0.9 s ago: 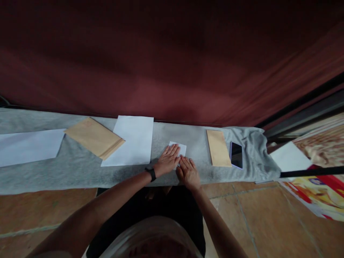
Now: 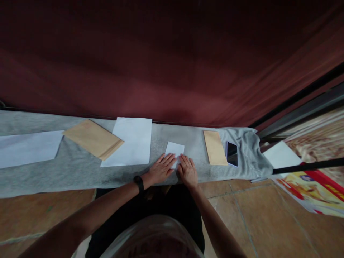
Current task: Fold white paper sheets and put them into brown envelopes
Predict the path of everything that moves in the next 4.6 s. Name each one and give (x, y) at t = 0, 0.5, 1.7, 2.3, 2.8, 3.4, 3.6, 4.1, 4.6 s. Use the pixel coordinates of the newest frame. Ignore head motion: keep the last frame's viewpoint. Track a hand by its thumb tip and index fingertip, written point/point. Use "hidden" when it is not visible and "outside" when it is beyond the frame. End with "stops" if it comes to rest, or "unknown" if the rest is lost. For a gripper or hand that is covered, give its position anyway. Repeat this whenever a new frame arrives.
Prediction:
folded white paper sheet: (174, 153) (172, 154) (172, 156) (174, 151) (176, 151) (177, 142) (177, 152) (175, 152) (175, 155)
left hand: (173, 169)/(177, 159) (173, 171)/(176, 161) (174, 171)/(177, 160) (174, 165)/(177, 156) (171, 154)/(170, 143) (169, 147)/(172, 144) (174, 160)/(180, 156) (172, 162)/(175, 151) (168, 160)/(166, 149)

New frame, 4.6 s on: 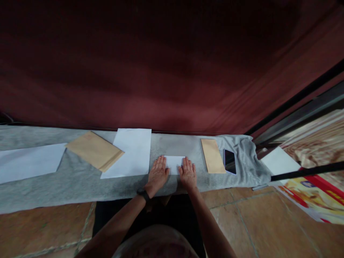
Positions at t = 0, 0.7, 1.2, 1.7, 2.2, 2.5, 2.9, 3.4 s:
brown envelope: (95, 150) (93, 149) (100, 165) (144, 167) (148, 166) (151, 166) (153, 170) (154, 166)
left hand: (167, 170)/(165, 159) (97, 155)/(85, 158) (116, 175)/(110, 177) (157, 180)/(152, 179) (162, 182)/(161, 184) (166, 185)/(167, 174) (162, 188)/(170, 162) (165, 181)/(174, 162)
right hand: (180, 168)/(183, 159) (180, 168)/(184, 160) (180, 169)/(182, 161) (168, 172)/(163, 172) (167, 174)/(166, 174) (171, 174)/(171, 174) (174, 176)/(174, 176) (179, 171)/(178, 169)

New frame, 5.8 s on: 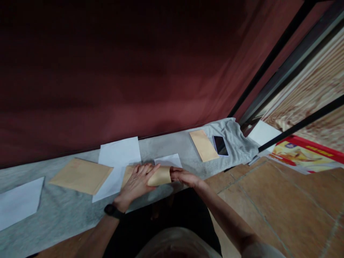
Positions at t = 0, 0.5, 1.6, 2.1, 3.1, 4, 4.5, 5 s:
folded white paper sheet: (168, 161) (171, 163) (178, 164) (174, 166) (177, 162) (176, 162) (175, 163) (174, 165)
brown envelope: (147, 176) (141, 174) (135, 174) stops
left hand: (155, 185)/(159, 165) (150, 185)/(147, 162) (156, 181)/(152, 161) (181, 189)/(179, 172) (181, 167)/(179, 157) (174, 173)/(174, 162) (175, 184)/(172, 169) (157, 180)/(150, 159)

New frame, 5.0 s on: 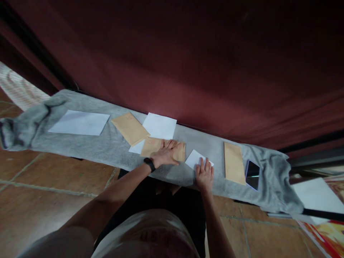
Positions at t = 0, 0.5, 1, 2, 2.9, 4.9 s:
folded white paper sheet: (198, 162) (199, 161) (201, 161) (199, 161) (203, 164) (208, 166)
brown envelope: (163, 150) (163, 147) (170, 149) (168, 150) (172, 152) (174, 152)
left hand: (177, 164)/(180, 144) (175, 159)/(182, 141) (180, 165)/(188, 149) (179, 164)/(189, 147) (180, 166)/(194, 154) (178, 166)/(189, 148)
right hand: (198, 167)/(202, 159) (198, 165)/(202, 158) (199, 166)/(202, 159) (198, 167)/(202, 159) (189, 163)/(188, 157) (216, 173)/(218, 176)

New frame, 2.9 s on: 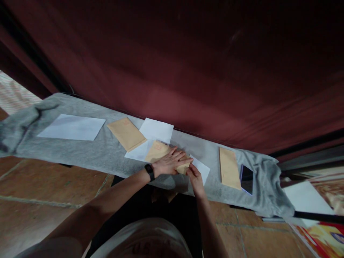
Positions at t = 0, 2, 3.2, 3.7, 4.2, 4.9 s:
brown envelope: (169, 158) (171, 158) (174, 160) (174, 161) (175, 160) (179, 159)
left hand: (177, 172)/(191, 160) (175, 172)/(186, 153) (178, 176)/(190, 157) stops
right hand: (187, 168)/(185, 163) (213, 178)/(214, 181) (195, 169)/(192, 173) (192, 171)/(188, 172) (193, 170)/(191, 169) (194, 171)/(192, 170)

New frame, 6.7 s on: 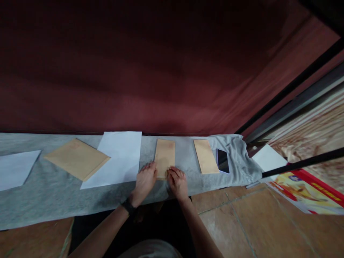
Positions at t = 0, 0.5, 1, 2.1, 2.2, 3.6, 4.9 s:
left hand: (156, 170)/(157, 167) (174, 153)/(175, 144) (170, 167)/(174, 159) (161, 181)/(167, 175) (162, 181)/(167, 176) (162, 194)/(164, 180) (160, 191)/(162, 178)
right hand: (171, 176)/(167, 171) (170, 176)/(167, 171) (170, 176)/(167, 172) (170, 179)/(168, 174) (170, 180)/(167, 173) (165, 189)/(164, 177) (166, 189)/(167, 177)

